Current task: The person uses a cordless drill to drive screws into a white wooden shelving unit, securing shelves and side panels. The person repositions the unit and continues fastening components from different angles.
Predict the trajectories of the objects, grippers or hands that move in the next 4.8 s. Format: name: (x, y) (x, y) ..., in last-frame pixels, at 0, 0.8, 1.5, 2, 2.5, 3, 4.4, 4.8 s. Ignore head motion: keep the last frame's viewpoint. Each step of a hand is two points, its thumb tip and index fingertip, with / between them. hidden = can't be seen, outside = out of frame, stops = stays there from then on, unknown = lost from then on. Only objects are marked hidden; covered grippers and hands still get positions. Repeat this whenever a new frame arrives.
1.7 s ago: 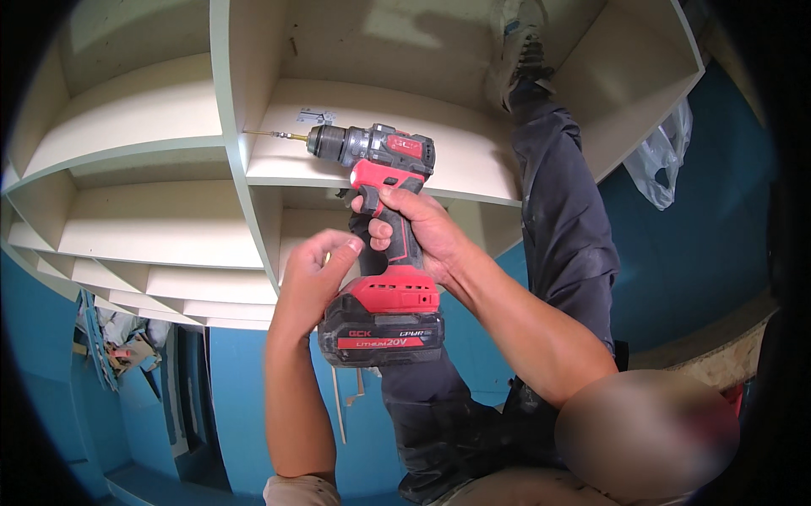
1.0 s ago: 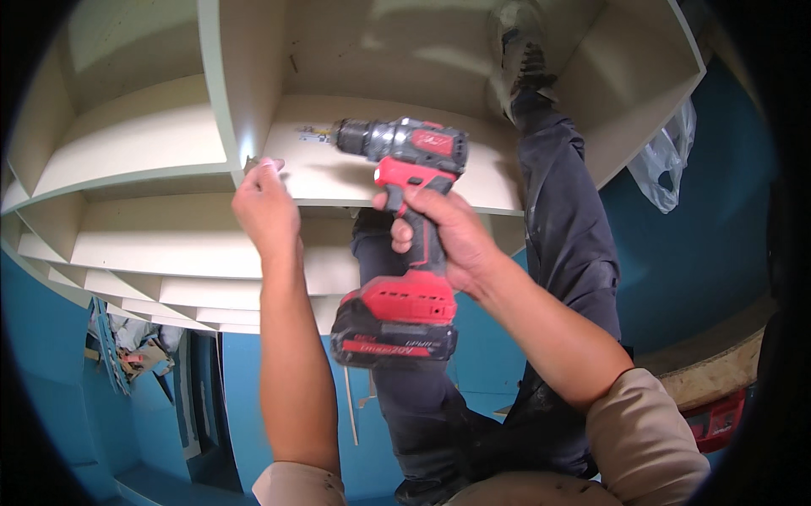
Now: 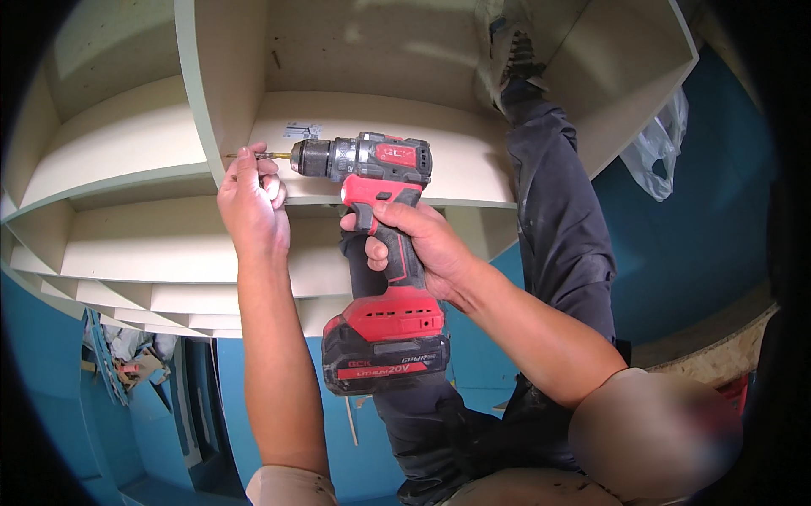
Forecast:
handful of brass screws: hidden hidden hidden (324, 275) hidden hidden (245, 229) (242, 204)
left hand: (242, 147)/(261, 146) (246, 147)/(261, 144) (258, 179)/(273, 175) (354, 264)/(355, 275) (347, 265)/(343, 281) (345, 262)/(339, 280) (226, 219)/(225, 198) (230, 196)/(229, 187)
right hand: (378, 201)/(356, 198) (375, 202)/(359, 199) (370, 199)/(353, 197) (368, 197)/(353, 194) (361, 194)/(351, 194) (363, 193)/(348, 191) (390, 204)/(365, 197) (390, 234)/(368, 216)

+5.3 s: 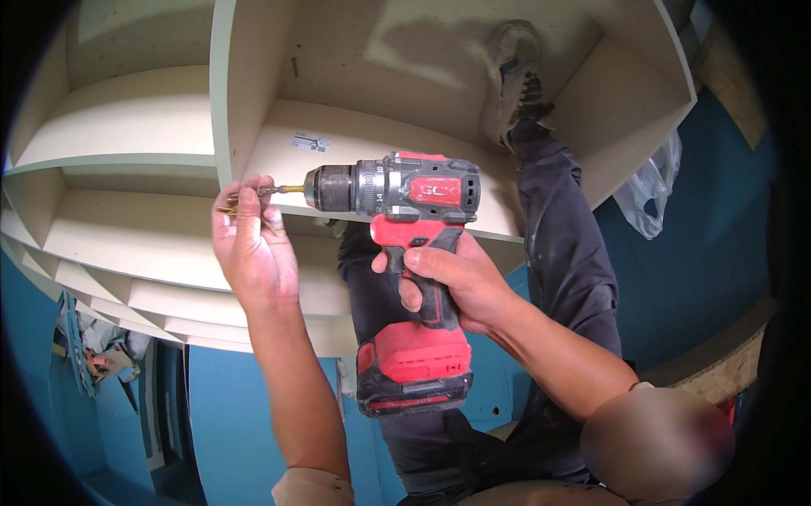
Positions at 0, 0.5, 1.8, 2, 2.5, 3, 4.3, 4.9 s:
red and black cordless drill: (418, 266) (424, 244) (404, 166) (406, 163) (386, 164) (387, 167) (386, 165) (365, 163)
handful of brass screws: (241, 210) (301, 166) hidden hidden hidden hidden (342, 127) (304, 132)
brass wood screw: (241, 194) (287, 133) hidden hidden hidden (287, 84) hidden (272, 86)
left hand: (244, 191)/(235, 182) (289, 128)/(291, 123) (320, 85)/(312, 85) (322, 87)/(312, 86) (311, 87)/(300, 87) (308, 89)/(294, 89) (349, 134)/(359, 135) (324, 130)/(336, 126)
right hand: (407, 253)/(387, 234) (429, 199)/(396, 199) (402, 123)/(377, 133) (402, 121)/(377, 131) (391, 124)/(372, 132) (388, 127)/(369, 134) (383, 119)/(370, 124) (372, 116)/(359, 129)

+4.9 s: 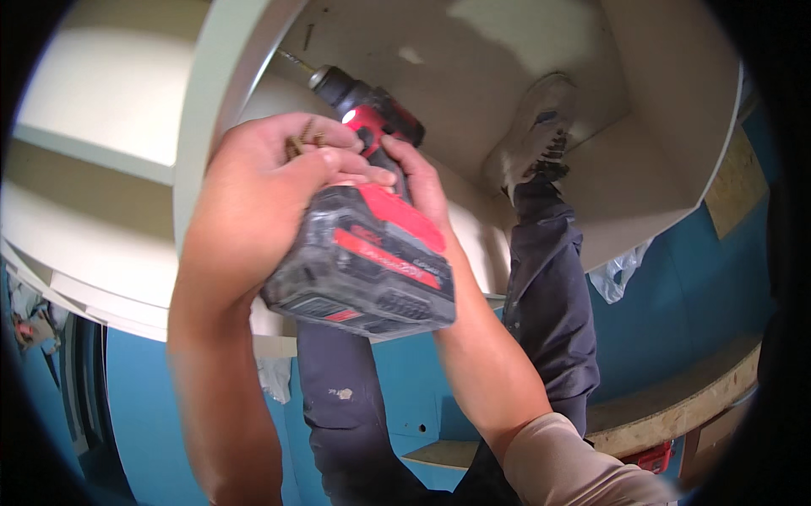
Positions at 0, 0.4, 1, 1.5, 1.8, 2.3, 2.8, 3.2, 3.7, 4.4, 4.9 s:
red and black cordless drill: (374, 202) (379, 188) (381, 192) (374, 188) (367, 186) (363, 178) (514, 187) (591, 273) (545, 253) (736, 396) hidden
handful of brass screws: (302, 142) (299, 121) (299, 133) (286, 136) (280, 132) (265, 122) (341, 144) hidden hidden hidden hidden
brass wood screw: (279, 52) (306, 41) (320, 41) (317, 40) (305, 42) (301, 30) hidden hidden hidden hidden hidden
left hand: (338, 149)/(351, 143) (340, 126)/(347, 119) (335, 135)/(342, 127) (330, 135)/(331, 128) (324, 130)/(326, 122) (312, 127)/(323, 116) (352, 134)/(378, 117) (380, 51)/(411, 65) (274, 57)/(266, 63) outside unknown
right hand: (389, 133)/(367, 146) (385, 129)/(357, 138) (379, 131)/(359, 142) (376, 124)/(348, 133) (371, 121)/(345, 129) (369, 115)/(344, 128) (520, 120)/(483, 124) (604, 242)/(591, 223) (524, 274)/(534, 240) unknown

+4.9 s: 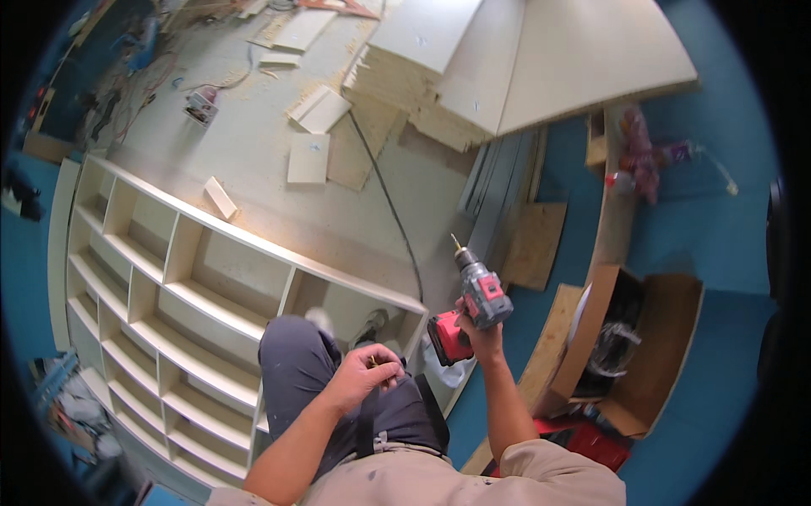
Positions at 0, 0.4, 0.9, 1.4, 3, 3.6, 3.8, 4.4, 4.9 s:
red and black cordless drill: (471, 310) (466, 275) (449, 172) (397, 133) (296, 189) (297, 187) (292, 174) (298, 174) (316, 176)
handful of brass screws: (375, 364) hidden hidden hidden hidden hidden hidden (289, 206) hidden
left hand: (391, 364)/(392, 365) (352, 270)/(351, 281) (335, 208)/(341, 211) (349, 237)/(356, 250) (308, 231)/(300, 240) (308, 211)/(299, 221) (283, 189)/(270, 194) (286, 202)/(286, 202) (288, 214)/(293, 211)
right hand: (458, 317)/(459, 300) (460, 295)/(465, 260) (447, 189)/(440, 159) (417, 140)/(393, 134) (305, 187)/(294, 191) (308, 190)/(301, 192) (306, 181)/(296, 183) (308, 178)/(300, 181) (325, 179)/(318, 183)

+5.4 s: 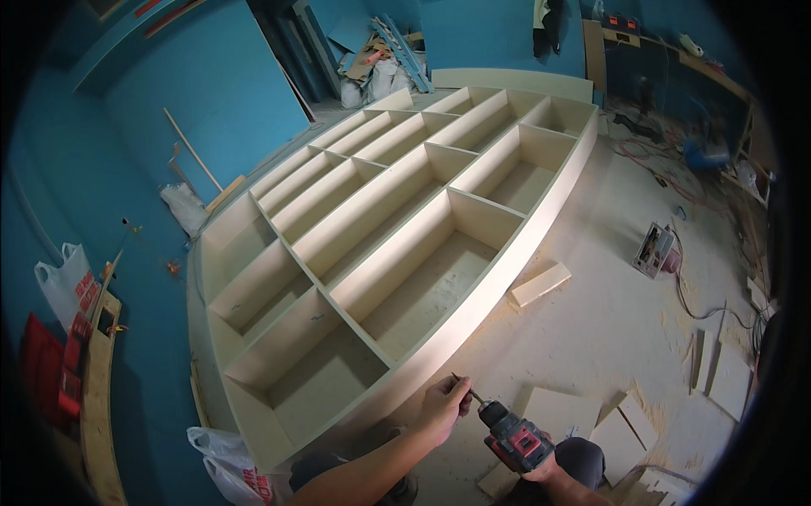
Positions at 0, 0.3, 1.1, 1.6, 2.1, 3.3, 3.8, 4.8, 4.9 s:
red and black cordless drill: (516, 441) (512, 439) (506, 437) (480, 441) (445, 431) (437, 440) stops
brass wood screw: (457, 378) (459, 380) (450, 384) (437, 381) (409, 379) (404, 383) (402, 383) (399, 397) (399, 398)
left hand: (467, 379)/(469, 389) (470, 388)/(476, 394) (468, 398)/(469, 394) (445, 387)/(449, 398) (415, 382)/(421, 392) (407, 383)/(411, 388) (407, 382)/(410, 389) (391, 392)/(385, 387) (390, 392)/(385, 388)
right hand: (499, 450)/(497, 441) (502, 449)/(503, 434) (498, 447)/(497, 434) (466, 456)/(471, 434) (441, 442)/(440, 424) (431, 452)/(430, 436) (427, 449)/(425, 436) stops

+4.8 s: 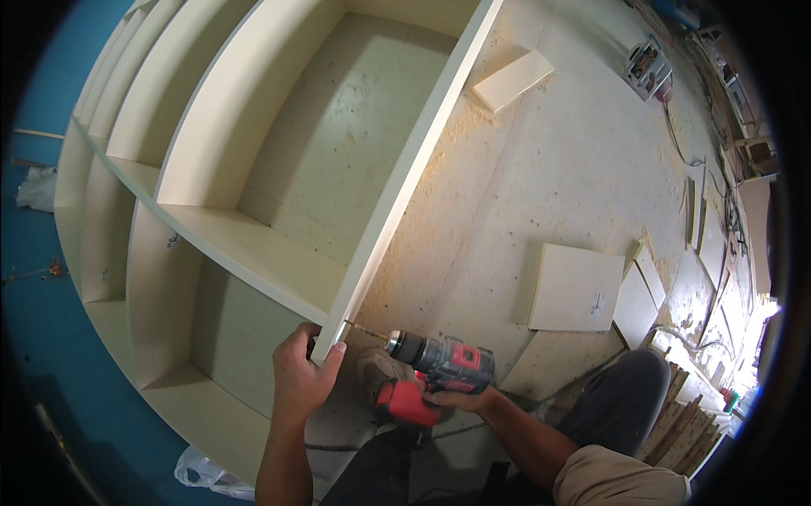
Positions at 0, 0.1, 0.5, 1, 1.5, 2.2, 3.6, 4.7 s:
red and black cordless drill: (433, 377) (434, 376) (429, 375) (426, 375) (427, 371) (496, 384) (458, 366) (444, 364)
left hand: (340, 345)/(325, 336) (339, 346)/(325, 337) (339, 349)/(325, 339) (340, 352)/(326, 339) (339, 348)/(326, 337) (381, 359)/(388, 354) (404, 294)/(410, 300) (392, 291)/(395, 291)
right hand: (428, 400)/(421, 379) (428, 399)/(421, 378) (424, 399)/(415, 379) (417, 397)/(410, 380) (419, 395)/(409, 375) (489, 411)/(481, 391) (467, 350)/(450, 347) (445, 347)/(431, 348)

